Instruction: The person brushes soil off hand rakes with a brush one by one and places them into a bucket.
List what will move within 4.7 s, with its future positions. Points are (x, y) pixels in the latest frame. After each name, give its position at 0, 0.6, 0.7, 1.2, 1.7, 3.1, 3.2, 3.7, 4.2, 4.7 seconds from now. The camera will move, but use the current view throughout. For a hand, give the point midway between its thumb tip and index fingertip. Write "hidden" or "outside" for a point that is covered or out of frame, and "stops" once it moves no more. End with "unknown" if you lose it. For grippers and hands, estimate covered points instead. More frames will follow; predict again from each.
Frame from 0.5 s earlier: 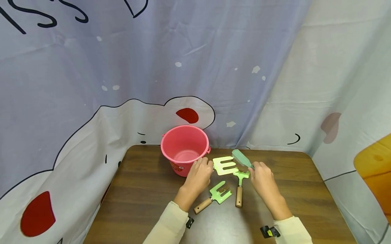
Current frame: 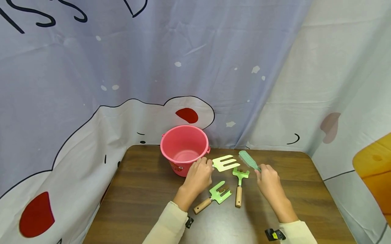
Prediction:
green cleaning brush: (252, 163) (253, 163) (253, 163) (255, 163) (254, 164) (254, 162) (254, 162) (245, 161) (232, 166) (235, 166)
right hand: (256, 169) (257, 169) (258, 169) (259, 169) (258, 170) (259, 169) (258, 168) (250, 168) (238, 174) (242, 174)

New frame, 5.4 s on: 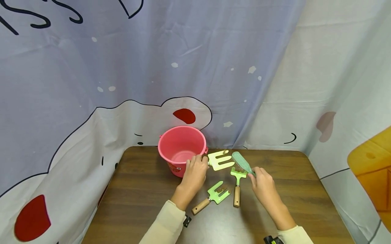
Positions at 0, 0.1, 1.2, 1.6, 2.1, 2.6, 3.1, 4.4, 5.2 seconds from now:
green cleaning brush: (245, 165) (246, 165) (237, 164) (246, 162) (234, 165) (232, 167) (240, 166) (236, 166) (241, 163)
right hand: (249, 172) (250, 172) (242, 172) (250, 169) (239, 173) (237, 174) (246, 172) (241, 174) (245, 170)

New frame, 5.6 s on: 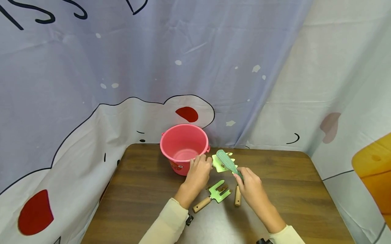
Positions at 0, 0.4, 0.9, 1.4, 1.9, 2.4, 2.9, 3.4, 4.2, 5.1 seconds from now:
green cleaning brush: (230, 164) (230, 163) (240, 162) (246, 161) (240, 163) (245, 164) (240, 162) (238, 164) (241, 162) (245, 164)
right hand: (235, 171) (236, 171) (243, 169) (250, 168) (245, 171) (249, 172) (245, 170) (243, 171) (246, 171) (250, 172)

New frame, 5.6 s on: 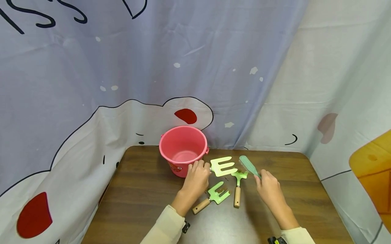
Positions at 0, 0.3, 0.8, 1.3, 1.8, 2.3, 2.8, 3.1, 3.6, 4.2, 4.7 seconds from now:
green cleaning brush: (252, 168) (253, 168) (256, 172) (259, 177) (261, 179) (262, 178) (261, 180) (261, 180) (261, 181) (262, 180) (264, 179)
light green three-pronged hand fork with wooden handle: (214, 168) (211, 165) (197, 154) (183, 151) (180, 151) (181, 152) (183, 156) (183, 159) hidden hidden hidden
left hand: (208, 170) (204, 167) (190, 160) (180, 160) (177, 157) (179, 154) (181, 154) (181, 155) (180, 155) (186, 148) (189, 153)
right hand: (255, 174) (257, 176) (260, 179) (263, 184) (265, 186) (266, 186) (266, 187) (266, 187) (266, 188) (267, 188) (269, 186)

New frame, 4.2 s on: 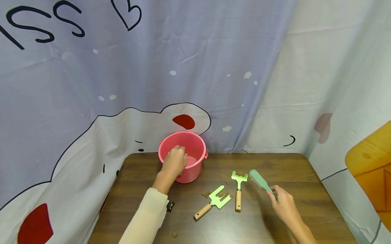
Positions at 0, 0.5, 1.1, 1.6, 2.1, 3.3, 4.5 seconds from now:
light green three-pronged hand fork with wooden handle: (213, 202) (213, 202) (213, 202) (213, 202) (213, 202) (212, 200) (209, 195)
left hand: (185, 153) (188, 157) (200, 176) (207, 192) (207, 203) (206, 201) (203, 193)

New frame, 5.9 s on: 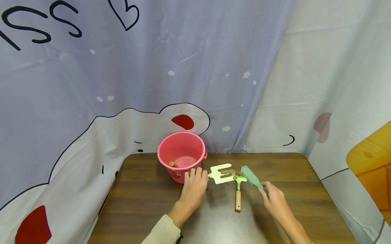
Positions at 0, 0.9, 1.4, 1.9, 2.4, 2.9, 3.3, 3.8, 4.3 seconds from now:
green cleaning brush: (254, 180) (239, 171) (228, 174) (230, 173) (234, 172) (236, 173) (239, 172) (246, 171) (232, 174)
right hand: (258, 185) (243, 178) (233, 181) (236, 180) (239, 180) (241, 180) (245, 179) (250, 178) (237, 181)

